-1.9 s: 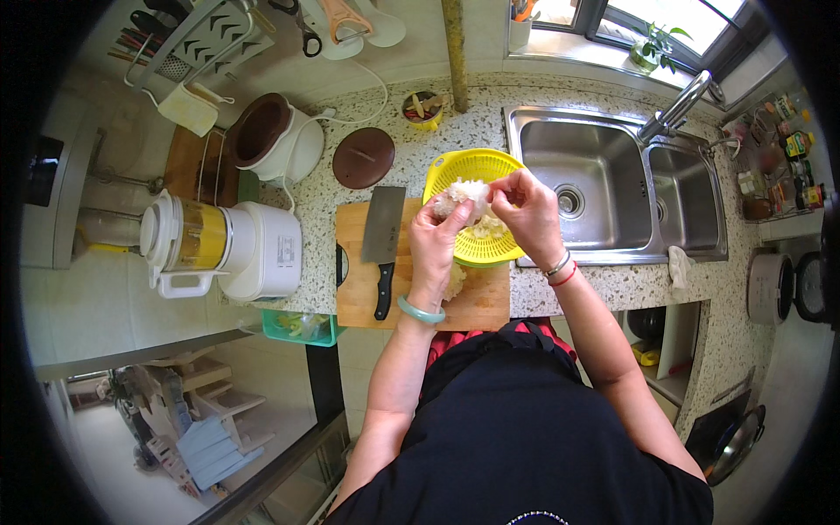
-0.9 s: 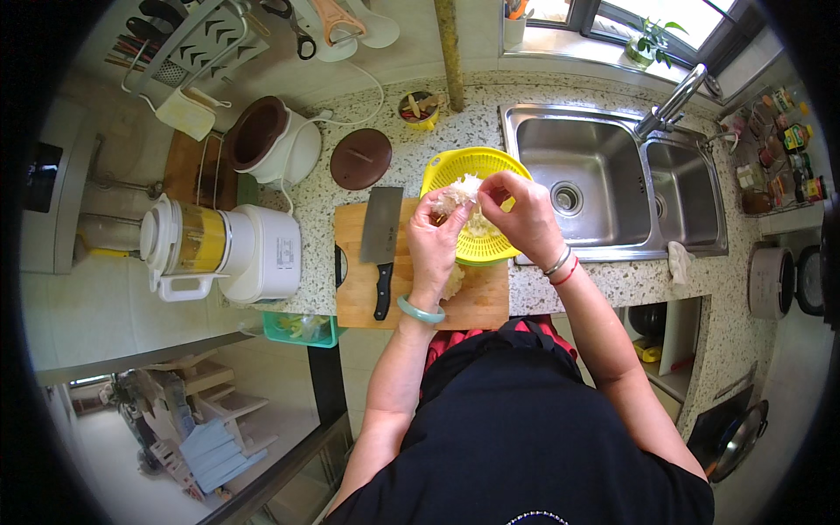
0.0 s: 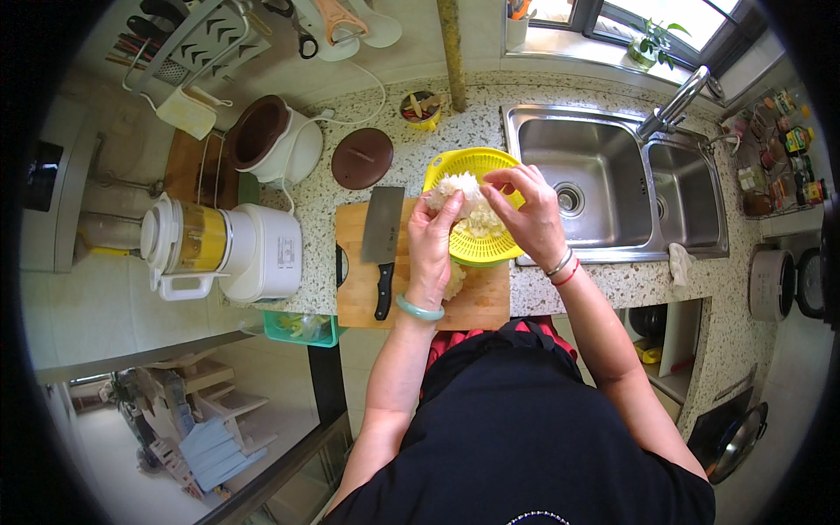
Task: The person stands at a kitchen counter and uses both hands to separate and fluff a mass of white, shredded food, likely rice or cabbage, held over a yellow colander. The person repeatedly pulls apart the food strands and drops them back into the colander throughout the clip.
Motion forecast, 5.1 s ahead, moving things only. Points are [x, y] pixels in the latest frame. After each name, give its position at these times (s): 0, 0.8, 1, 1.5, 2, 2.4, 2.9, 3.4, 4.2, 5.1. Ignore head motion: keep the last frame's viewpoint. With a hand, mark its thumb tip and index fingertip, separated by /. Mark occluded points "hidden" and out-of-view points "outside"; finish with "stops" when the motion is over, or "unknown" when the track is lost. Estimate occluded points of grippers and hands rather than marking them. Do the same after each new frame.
right hand: [486, 193]/[494, 180] [485, 190]/[489, 183] [489, 188]/[489, 181] [501, 175]/[502, 166] [480, 197]/[485, 185] [482, 196]/[493, 193] [497, 181]/[497, 176] [484, 195]/[487, 181] [489, 193]/[491, 189] [482, 202]/[487, 195]

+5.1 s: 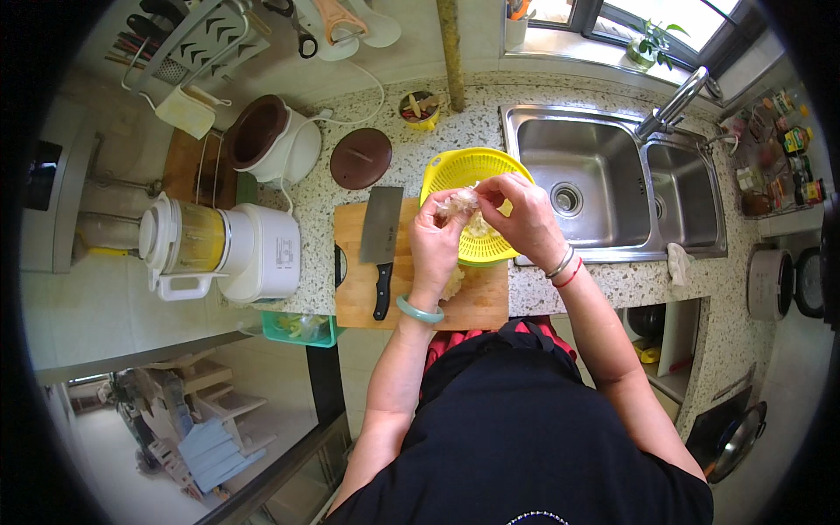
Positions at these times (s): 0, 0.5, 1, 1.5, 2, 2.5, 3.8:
left hand: [471, 205]/[464, 194] [458, 207]/[460, 193] [452, 205]/[460, 187] [459, 204]/[454, 184] [467, 211]/[451, 192] [451, 208]/[447, 189] [450, 197]/[450, 180]
right hand: [481, 202]/[486, 194] [491, 193]/[494, 189] [487, 193]/[487, 191] [487, 202]/[491, 194] [490, 203]/[493, 194] [491, 187]/[492, 181] [492, 182]/[491, 176]

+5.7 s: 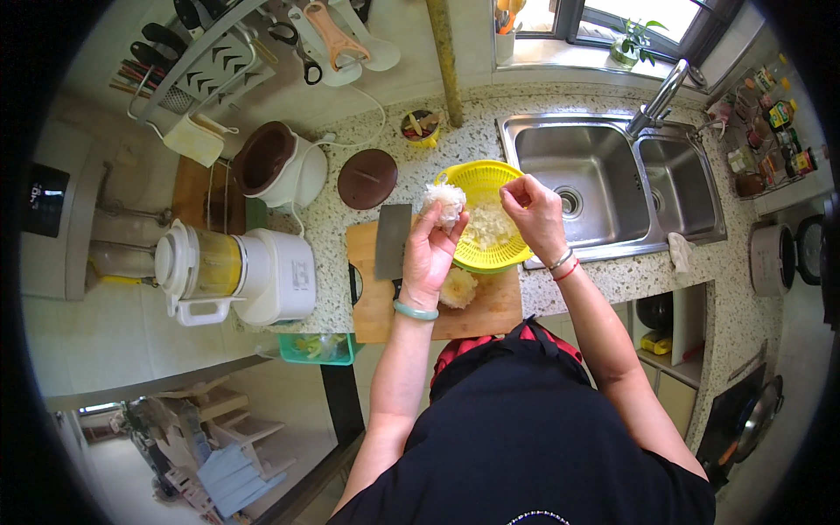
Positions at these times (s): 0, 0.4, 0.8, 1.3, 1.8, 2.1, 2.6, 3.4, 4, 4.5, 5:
white frilly clump of snow fungus: [444, 201] [463, 201] [474, 203] [468, 205] stops
left hand: [437, 208]/[442, 194] [454, 208]/[459, 193] [466, 207]/[473, 191] [458, 212]/[460, 197] [466, 210]/[467, 191] stops
right hand: [505, 191]/[508, 191] [495, 196]/[490, 193] [497, 199]/[502, 195] [502, 191]/[505, 187] [487, 205]/[491, 196] [488, 205]/[497, 200] [492, 200]/[493, 197] [487, 203]/[490, 196] [486, 205]/[493, 199] [498, 194]/[491, 192] [494, 190]/[489, 185]

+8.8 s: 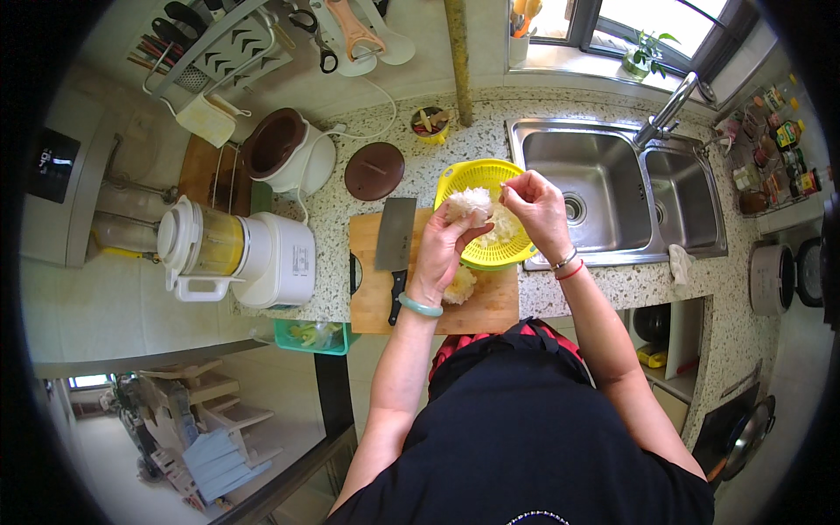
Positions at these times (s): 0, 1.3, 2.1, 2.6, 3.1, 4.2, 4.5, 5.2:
right hand: [504, 190]/[506, 189] [493, 203]/[498, 199] [504, 190]/[502, 189] [495, 195]/[493, 191] [497, 196]/[501, 192] [495, 194]/[494, 193] [493, 200]/[494, 193] [506, 187]/[509, 187]

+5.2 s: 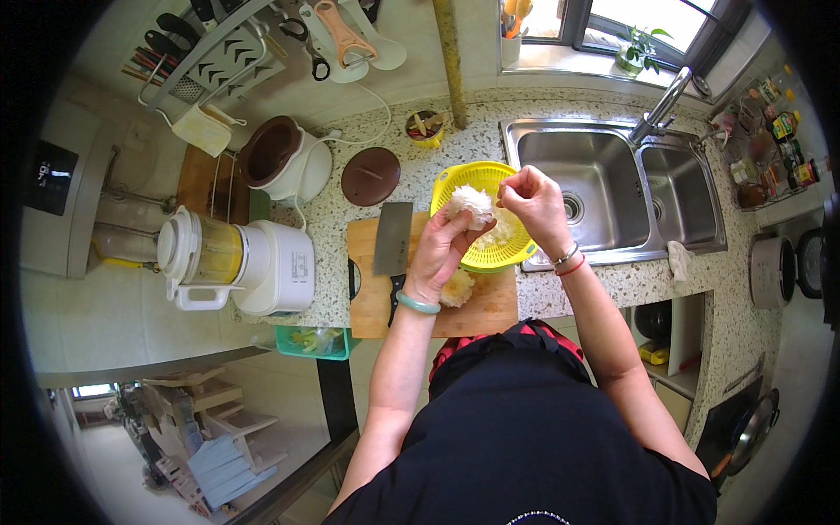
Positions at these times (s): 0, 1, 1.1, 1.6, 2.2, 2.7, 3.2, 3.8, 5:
right hand: [501, 190]/[504, 190] [488, 204]/[492, 197] [489, 205]/[495, 199] [495, 195]/[497, 193] [500, 191]/[499, 183] [492, 198]/[492, 189] [490, 203]/[492, 193] [489, 201]/[493, 194] [492, 192]/[490, 186]

